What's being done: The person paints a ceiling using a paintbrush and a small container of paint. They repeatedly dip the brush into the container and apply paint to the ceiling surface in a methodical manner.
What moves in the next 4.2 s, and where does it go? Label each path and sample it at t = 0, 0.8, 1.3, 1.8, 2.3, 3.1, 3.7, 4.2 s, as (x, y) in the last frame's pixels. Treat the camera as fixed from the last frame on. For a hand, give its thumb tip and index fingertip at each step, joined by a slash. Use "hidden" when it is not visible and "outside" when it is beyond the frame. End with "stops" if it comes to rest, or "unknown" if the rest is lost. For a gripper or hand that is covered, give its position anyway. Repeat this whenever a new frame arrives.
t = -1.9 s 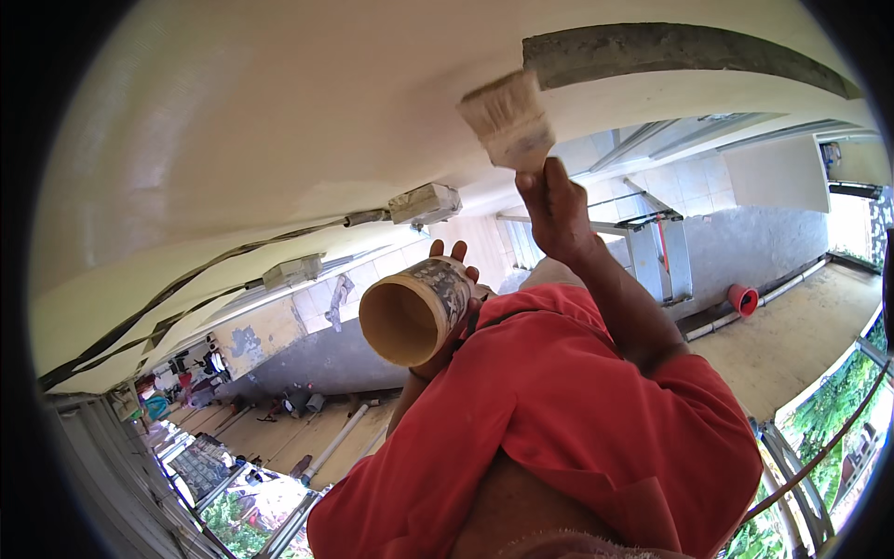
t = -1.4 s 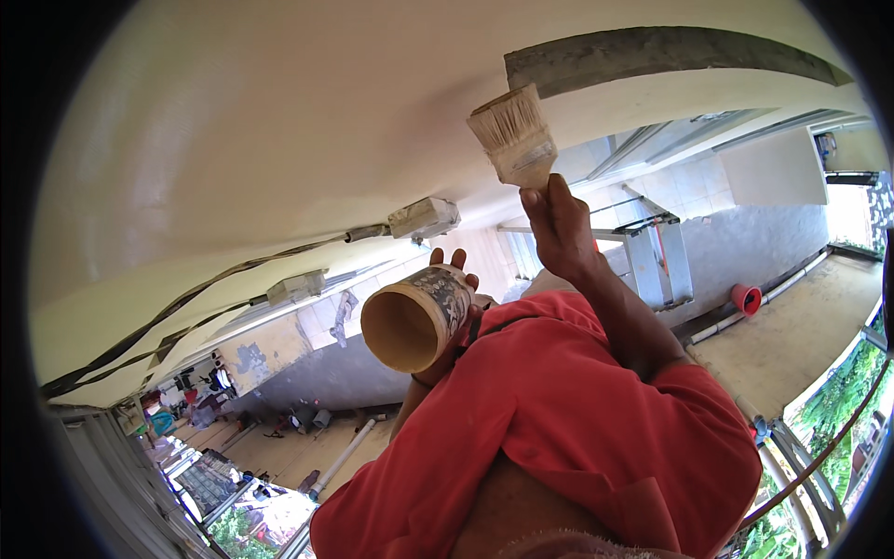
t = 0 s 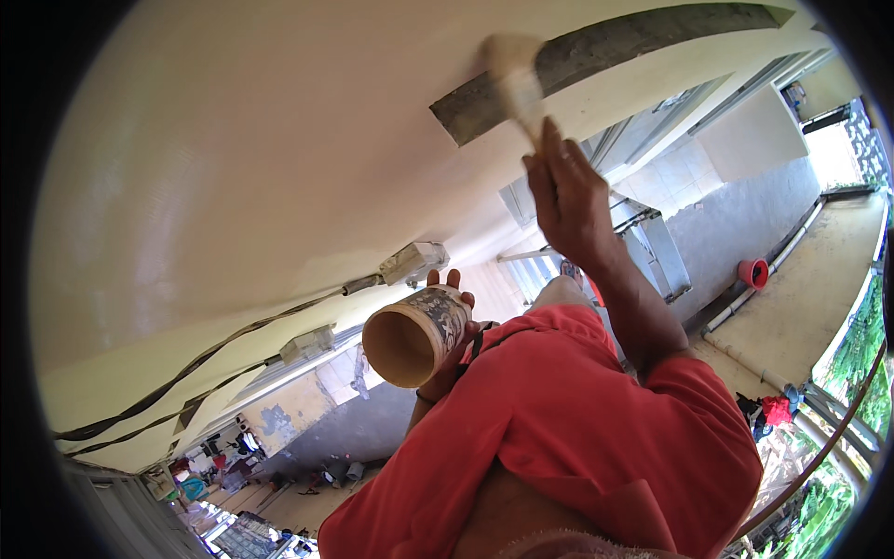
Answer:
paintbrush with orange-tipped wooden handle: (522, 98) (409, 235) (780, 31) (482, 105) (568, 189) (596, 217) (604, 219) (518, 284)
small round paint container: (415, 338) (414, 338) (419, 336) (422, 333) (419, 332) (427, 318) (440, 308) (481, 257)
left hand: (398, 311)/(429, 271) (397, 318)/(426, 278) (400, 312)/(424, 271) (406, 312)/(427, 273) (402, 310)/(423, 273) (408, 292)/(448, 256) (417, 285)/(461, 251) (422, 258)/(458, 230)
right hand: (530, 161)/(543, 119) (433, 256)/(430, 268) (798, 53)/(749, 18) (542, 88)/(495, 141) (576, 236)/(581, 219) (599, 215)/(600, 201) (633, 209)/(625, 206) (527, 290)/(540, 261)

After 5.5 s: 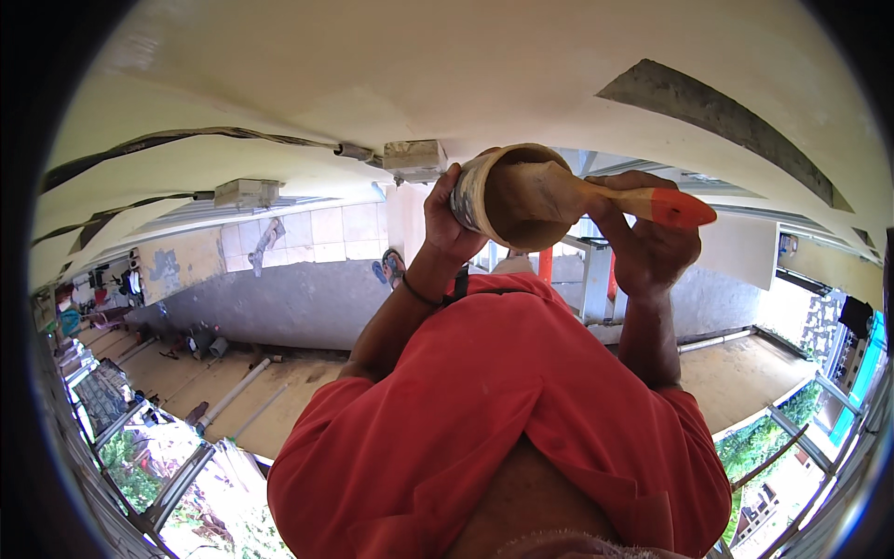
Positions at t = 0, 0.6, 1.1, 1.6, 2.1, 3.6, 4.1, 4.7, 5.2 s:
paintbrush with orange-tipped wooden handle: (590, 197) (576, 178) (599, 188) (612, 140) hidden hidden hidden hidden hidden
small round paint container: (508, 197) (493, 177) (497, 157) (494, 152) (488, 161) (445, 187) (438, 191) (454, 183) (453, 179)
left hand: (444, 161)/(493, 151) (439, 152)/(492, 137) (448, 135)/(506, 126) (445, 129)/(506, 123) (446, 141)/(503, 133) (417, 160)/(480, 156) (419, 168)/(474, 156) (423, 157)/(482, 154) (419, 156)/(477, 150)
right hand: (588, 198)/(600, 180) (616, 174)/(600, 168) (581, 196)/(612, 185) (650, 139)/(642, 131) unknown

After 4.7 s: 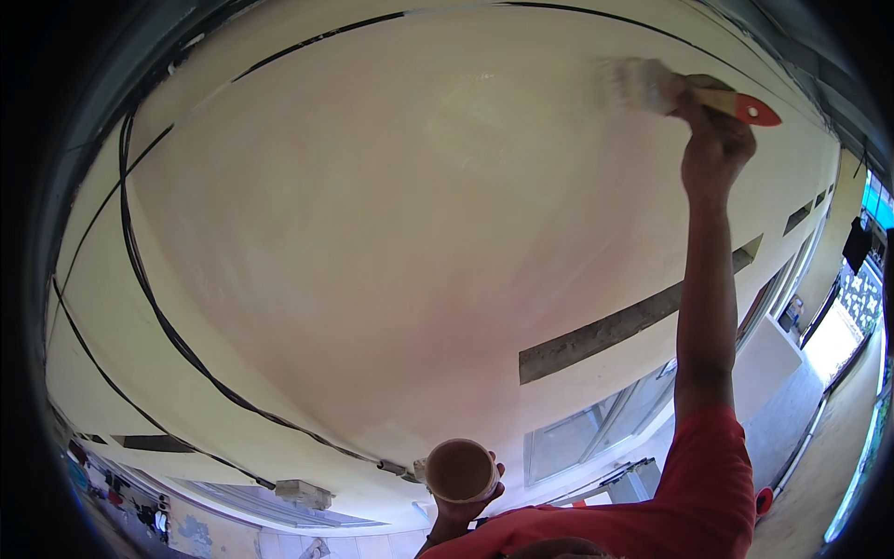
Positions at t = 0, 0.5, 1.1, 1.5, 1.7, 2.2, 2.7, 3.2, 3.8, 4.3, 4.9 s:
paintbrush with orange-tipped wooden handle: (684, 94) (259, 229) outside (138, 195) (251, 63) (716, 59) (535, 296) (549, 300) (622, 65) (383, 221) (323, 388)
small round paint container: (461, 472) (459, 469) (455, 475) (440, 483) (442, 477) (452, 475) (453, 477) (455, 482) (459, 480) (444, 482) (453, 481)
left hand: (437, 460)/(473, 450) (433, 459)/(469, 448) (424, 466)/(457, 455) (413, 471)/(445, 458) (416, 468)/(450, 455) (431, 465)/(466, 453) (433, 463)/(471, 452) (444, 466)/(477, 455) (429, 467)/(468, 454) (417, 473)/(450, 455) (419, 473)/(449, 456)
right hand: (671, 94)/(676, 85) (284, 197)/(280, 187) outside (187, 152)/(189, 141) (246, 88)/(245, 78) (689, 66)/(698, 54) (535, 302)/(541, 292) (559, 304)/(562, 306) (562, 51)/(557, 40) (380, 250)/(372, 238) (327, 382)/(318, 377)

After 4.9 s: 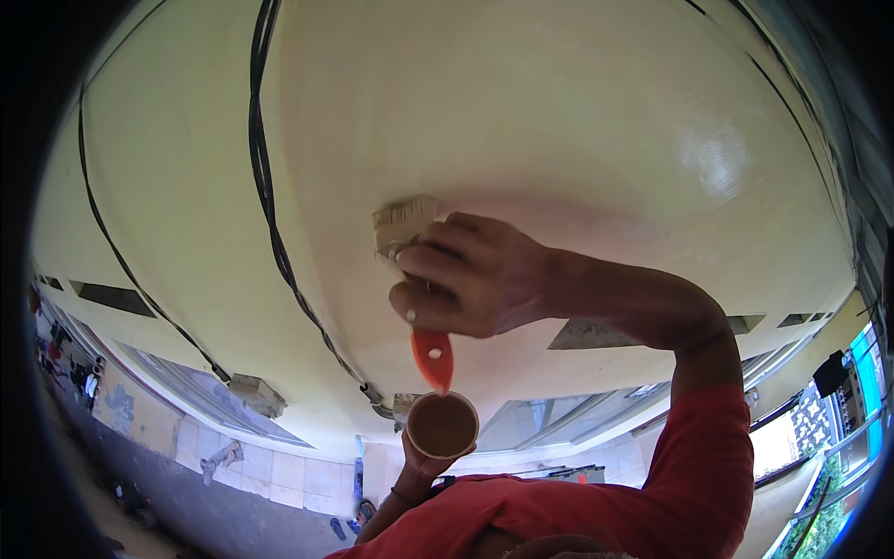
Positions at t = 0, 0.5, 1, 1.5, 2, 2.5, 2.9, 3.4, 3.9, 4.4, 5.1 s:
paintbrush with orange-tipped wooden handle: (419, 279) (444, 33) (461, 83) (443, 270) (450, 363) (690, 220) (486, 341) (568, 302) (683, 230) (580, 239) outside
small round paint container: (443, 426) (442, 425) (433, 426) (435, 432) (394, 469) (378, 464) (379, 463) (380, 459) (393, 456) (388, 448) (384, 447)
left hand: (409, 408)/(446, 400) (409, 411)/(444, 401) (402, 415)/(432, 399) (401, 418)/(432, 405) (371, 454)/(407, 436) (357, 449)/(392, 428) (357, 447)/(391, 426) (361, 443)/(394, 422) (374, 440)/(406, 420) (358, 436)/(384, 422) (354, 441)/(380, 423)
right hand: (424, 275)/(423, 265) (462, 7)/(453, 1) (448, 116)/(447, 99) (437, 302)/(442, 292) (456, 372)/(452, 365) (662, 169)/(665, 161) (479, 358)/(481, 361) (558, 307)/(558, 300) (649, 231)/(659, 220) (556, 240)/(557, 232) outside

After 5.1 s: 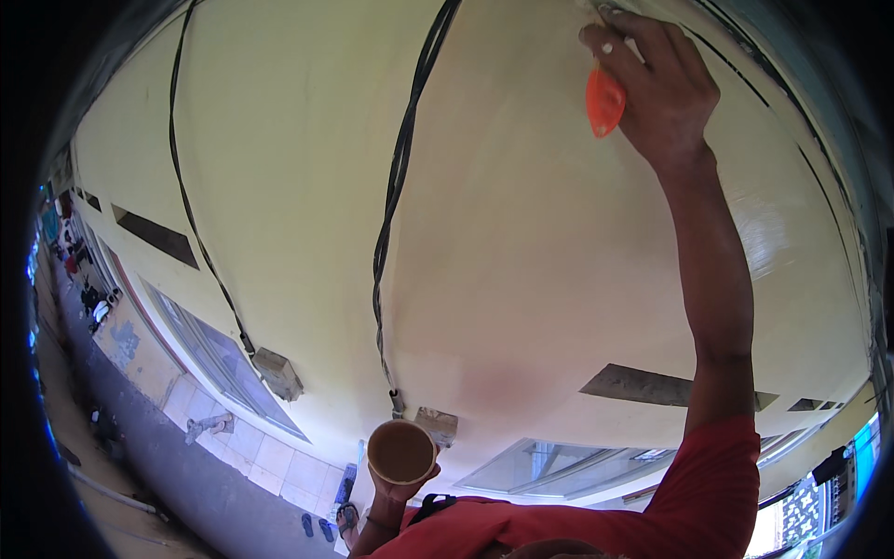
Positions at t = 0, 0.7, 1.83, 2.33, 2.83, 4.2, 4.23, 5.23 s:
paintbrush with orange-tipped wooden handle: (602, 70) (454, 335) (425, 339) (469, 179) hidden (456, 431) (454, 433) (451, 424)
small round paint container: (401, 453) (389, 468) (364, 482) (375, 472) (376, 466) (404, 459) (404, 457) (413, 448)
left hand: (373, 440)/(403, 429) (360, 455)/(393, 439) (335, 469)/(367, 445) (341, 461)/(376, 439) (349, 456)/(379, 437) (359, 452)/(389, 433) (359, 451)/(390, 432) (365, 441)/(391, 428)
right hand: (605, 54)/(587, 38) (458, 344)/(444, 334) (425, 344)/(418, 341) (457, 149)/(463, 125) unknown

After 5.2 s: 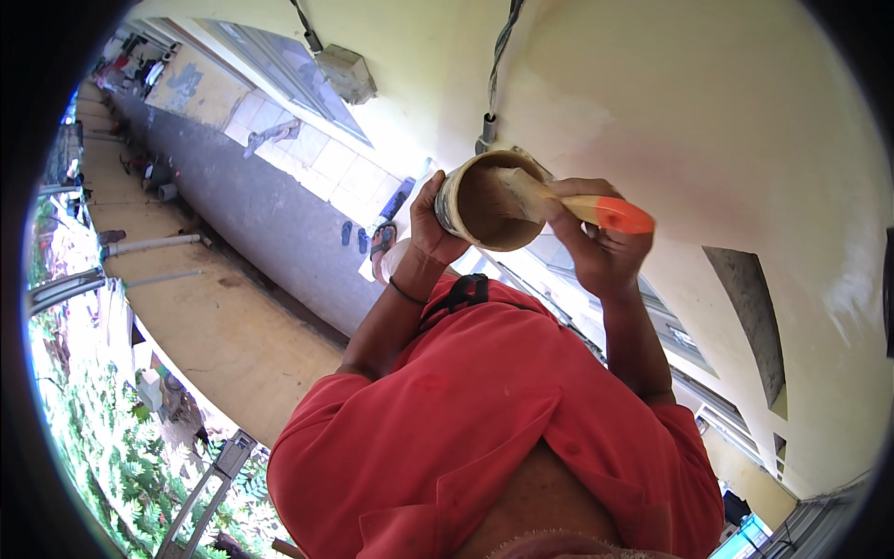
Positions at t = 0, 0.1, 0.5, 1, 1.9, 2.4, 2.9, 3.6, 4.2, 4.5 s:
paintbrush with orange-tipped wooden handle: (566, 204) (538, 205) (575, 204) (588, 202) hidden hidden hidden hidden hidden hidden
small round paint container: (490, 201) (491, 202) (487, 200) (489, 192) (504, 181) (507, 177) (502, 174) (497, 180) (488, 191) (481, 188)
left hand: (431, 172)/(473, 164) (433, 173)/(475, 167) (425, 173)/(469, 165) (444, 168)/(488, 161) (465, 160)/(507, 150) (467, 157)/(509, 145) (461, 154)/(506, 142) (452, 161)/(498, 144) (448, 172)/(490, 159) (437, 171)/(480, 157)
right hand: (542, 208)/(547, 195) (522, 210)/(526, 199) (567, 205)/(574, 195) (595, 203)/(604, 194) unknown

